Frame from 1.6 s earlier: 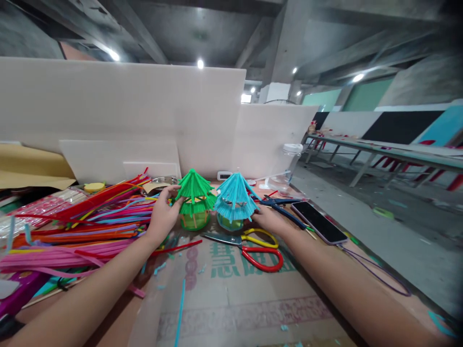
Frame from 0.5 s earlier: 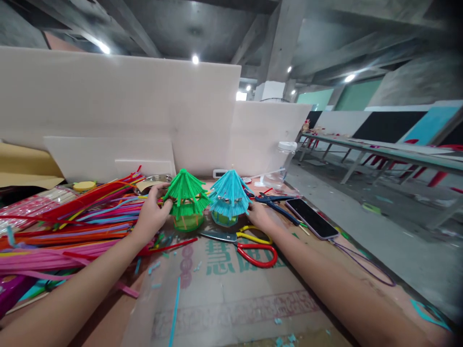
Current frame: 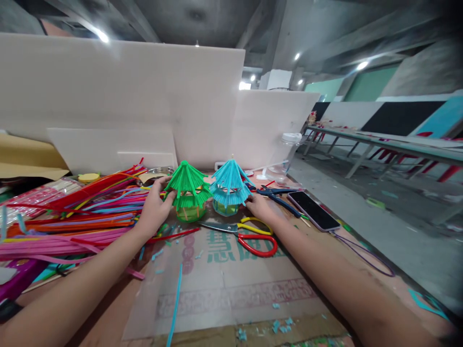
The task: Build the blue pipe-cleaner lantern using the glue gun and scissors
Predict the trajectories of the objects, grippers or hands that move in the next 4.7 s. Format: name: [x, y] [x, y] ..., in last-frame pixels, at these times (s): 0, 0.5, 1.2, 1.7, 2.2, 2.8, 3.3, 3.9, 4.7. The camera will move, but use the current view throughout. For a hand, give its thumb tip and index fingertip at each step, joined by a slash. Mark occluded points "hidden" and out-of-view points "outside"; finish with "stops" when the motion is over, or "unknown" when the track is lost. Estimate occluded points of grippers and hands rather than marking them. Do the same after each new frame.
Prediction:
green pipe-cleaner lantern: [188, 191] [189, 191] [188, 191] [189, 191] [190, 191] [190, 188] [189, 152] [197, 165] [195, 159]
left hand: [175, 190]/[173, 178] [176, 190]/[173, 178] [170, 191]/[169, 174] [188, 169]/[185, 156] [184, 200]/[176, 171] [185, 184]/[178, 164] [186, 151]/[177, 136] [195, 166]/[186, 153] [224, 199]/[224, 177]
right hand: [245, 205]/[241, 206] [246, 206]/[241, 206] [246, 205]/[241, 206] [246, 205]/[241, 205] [243, 204]/[239, 205] [245, 205]/[241, 206] [245, 204]/[240, 204] [241, 204]/[238, 205] [231, 208]/[232, 214]

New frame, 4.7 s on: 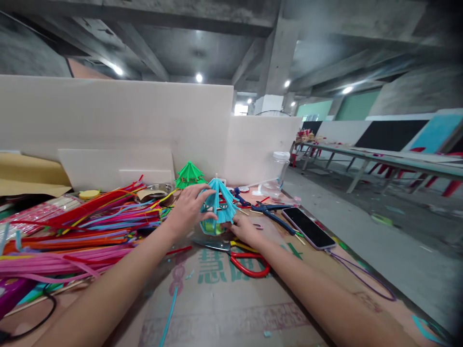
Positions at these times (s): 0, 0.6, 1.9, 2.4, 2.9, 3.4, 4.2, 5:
blue pipe-cleaner lantern: [217, 206] [210, 210] [204, 209] [194, 205] [192, 205] [197, 204] [205, 211] [203, 211]
left hand: [215, 215]/[215, 193] [202, 190]/[206, 184] [207, 201]/[204, 184] [186, 187]/[189, 177] [181, 177]/[184, 171] [188, 183]/[191, 179] [192, 191]/[197, 192] [192, 196]/[196, 191]
right hand: [224, 224]/[225, 230] [224, 228]/[222, 231] [206, 195]/[206, 183] [209, 221]/[207, 187] [206, 210]/[205, 183] [213, 216]/[206, 189] [225, 204]/[213, 191] [215, 205]/[209, 189]

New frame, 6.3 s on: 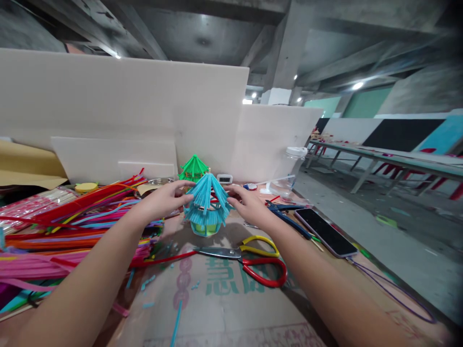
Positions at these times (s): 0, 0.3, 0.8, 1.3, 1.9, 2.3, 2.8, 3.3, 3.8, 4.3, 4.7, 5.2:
light blue pipe cleaner: [176, 324] [176, 324] [176, 324] [176, 324] [176, 324] [176, 324] [176, 324] [176, 324] [176, 324] outside [177, 236] [213, 194]
left hand: [197, 197]/[197, 187] [197, 193]/[197, 186] [192, 186]/[190, 183] [204, 217]/[201, 198] [203, 209]/[201, 198] [202, 215]/[198, 195] [200, 204]/[196, 190] [210, 206]/[206, 187] [193, 191]/[191, 194] [187, 194]/[186, 197] [198, 201]/[196, 209] [213, 203]/[212, 210]
right hand: [228, 198]/[221, 189] [229, 199]/[221, 191] [232, 196]/[226, 191] [221, 217]/[226, 202] [220, 217]/[219, 205] [222, 214]/[221, 207] [231, 203]/[229, 199] [231, 206]/[228, 202] [229, 209]/[228, 206] [181, 324]/[168, 317] [210, 228]/[204, 231] [231, 190]/[226, 192]

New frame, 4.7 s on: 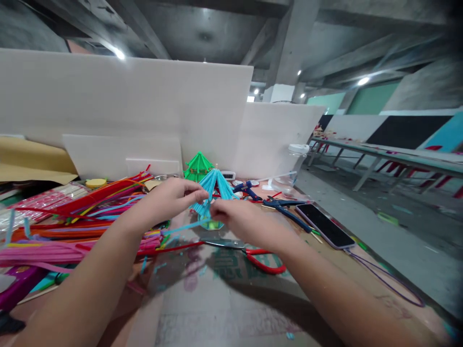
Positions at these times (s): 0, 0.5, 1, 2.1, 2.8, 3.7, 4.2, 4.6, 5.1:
blue pipe-cleaner lantern: [214, 198] [218, 199] [215, 198] [219, 196] [229, 202] [230, 203] [232, 204] [229, 202] [223, 199]
light blue pipe cleaner: [186, 227] [223, 188] [219, 187] [230, 180] [237, 184] [239, 190] [238, 191] [231, 193] [226, 193]
left hand: [207, 194]/[204, 202] [221, 196]/[219, 202] [221, 184]/[218, 184] [214, 157]/[212, 159] [231, 168]/[227, 171] [237, 172]/[231, 175] [238, 173]/[233, 176] [231, 168]/[226, 172] [228, 168]/[224, 172]
right hand: [217, 218]/[212, 221] [237, 184]/[231, 186] [213, 203]/[214, 214] [239, 192]/[234, 200] [242, 197]/[246, 207] [244, 202]/[245, 207] [244, 201]/[245, 207] [239, 205]/[242, 217] [230, 208]/[235, 220]

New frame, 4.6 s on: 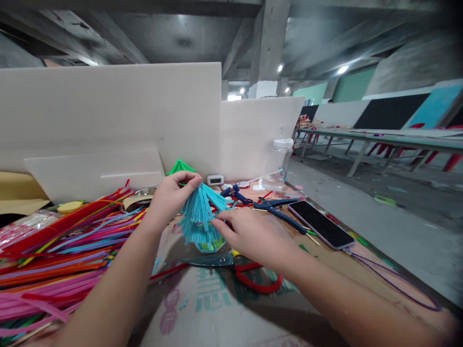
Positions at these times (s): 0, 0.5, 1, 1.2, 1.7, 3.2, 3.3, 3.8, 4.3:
blue pipe-cleaner lantern: [204, 217] [199, 213] [202, 215] [201, 216] [201, 216] [192, 223] [191, 219] [187, 218] [186, 219]
light blue pipe cleaner: [205, 206] [202, 206] [205, 208] [205, 209] [205, 208] [241, 236] stops
left hand: [202, 178]/[201, 181] [199, 178]/[198, 181] [203, 179]/[203, 182] [204, 180]/[204, 182] [203, 180]/[203, 182] [193, 180]/[195, 181] [189, 178]/[192, 180] [182, 173]/[184, 176] [187, 177]/[190, 179]
right hand: [214, 220]/[221, 232] [208, 222]/[215, 235] [209, 228]/[217, 244] [209, 225]/[216, 241] [209, 225]/[211, 236] [242, 226]/[247, 230] [242, 219]/[247, 224] [241, 209]/[247, 216] [249, 205]/[249, 201]

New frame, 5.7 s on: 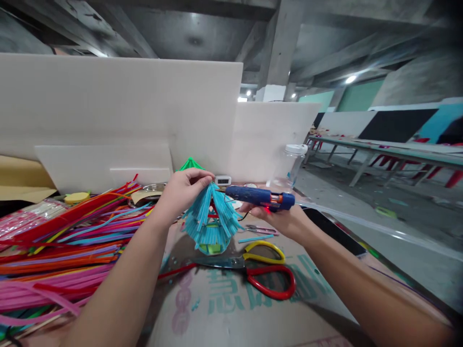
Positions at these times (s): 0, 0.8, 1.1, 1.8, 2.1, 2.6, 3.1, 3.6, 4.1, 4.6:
dark blue glue gun: [259, 198] [253, 201] stops
right hand: [247, 209]/[244, 204] [241, 211]/[243, 199] [241, 212]/[248, 206] [242, 211]/[241, 197] [242, 211]/[244, 199] [243, 212]/[243, 197] [242, 212]/[245, 194] [241, 214]/[244, 197] stops

